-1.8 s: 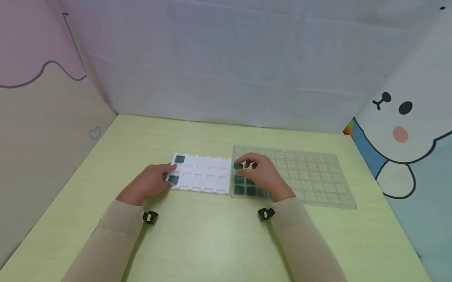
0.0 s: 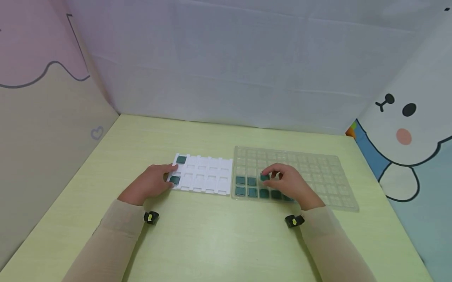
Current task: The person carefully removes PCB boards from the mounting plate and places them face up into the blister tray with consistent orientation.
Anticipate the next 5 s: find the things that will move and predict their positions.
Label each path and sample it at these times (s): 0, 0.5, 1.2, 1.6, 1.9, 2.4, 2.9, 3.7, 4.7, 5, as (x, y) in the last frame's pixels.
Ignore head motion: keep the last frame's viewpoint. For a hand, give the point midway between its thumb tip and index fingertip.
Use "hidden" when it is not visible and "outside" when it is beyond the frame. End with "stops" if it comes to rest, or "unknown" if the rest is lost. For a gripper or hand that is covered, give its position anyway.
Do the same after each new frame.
right hand: (261, 179) (262, 181) (261, 183) (261, 183) (260, 182) (254, 174) (242, 172) (221, 172) (191, 175) (185, 175)

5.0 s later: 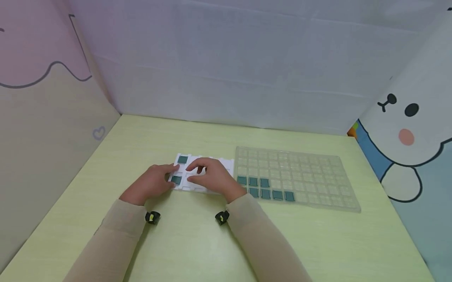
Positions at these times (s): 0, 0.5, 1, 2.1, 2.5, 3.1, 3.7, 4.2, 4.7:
right hand: (186, 175) (181, 176) (181, 178) (179, 179) (179, 179) (175, 182) stops

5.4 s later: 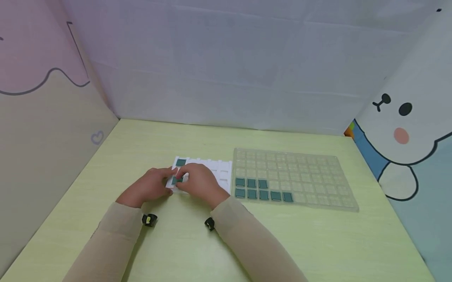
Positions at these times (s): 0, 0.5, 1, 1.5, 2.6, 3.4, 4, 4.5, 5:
small green square PCB: (177, 180) (187, 179) (198, 178) (208, 178) (234, 179) (246, 178) (257, 177) (265, 179) (270, 181)
right hand: (176, 183) (186, 182) (197, 182) (208, 182) (233, 182) (245, 181) (256, 180) (264, 181) (269, 184)

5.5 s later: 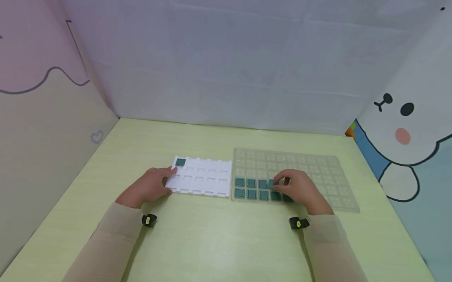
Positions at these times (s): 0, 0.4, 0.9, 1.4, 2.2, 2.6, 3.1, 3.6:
right hand: (272, 186) (273, 186) (273, 187) (272, 186) (268, 179) (256, 174) (233, 170) unknown

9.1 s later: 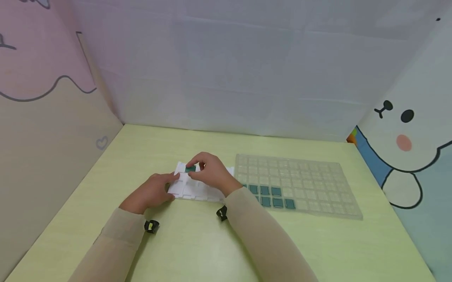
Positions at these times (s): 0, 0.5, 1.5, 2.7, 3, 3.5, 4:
small green square PCB: (191, 168) (203, 174) (234, 180) (279, 177) (283, 179) (285, 181) (287, 181)
right hand: (186, 171) (199, 177) (230, 182) (275, 178) (279, 180) (282, 181) (284, 183)

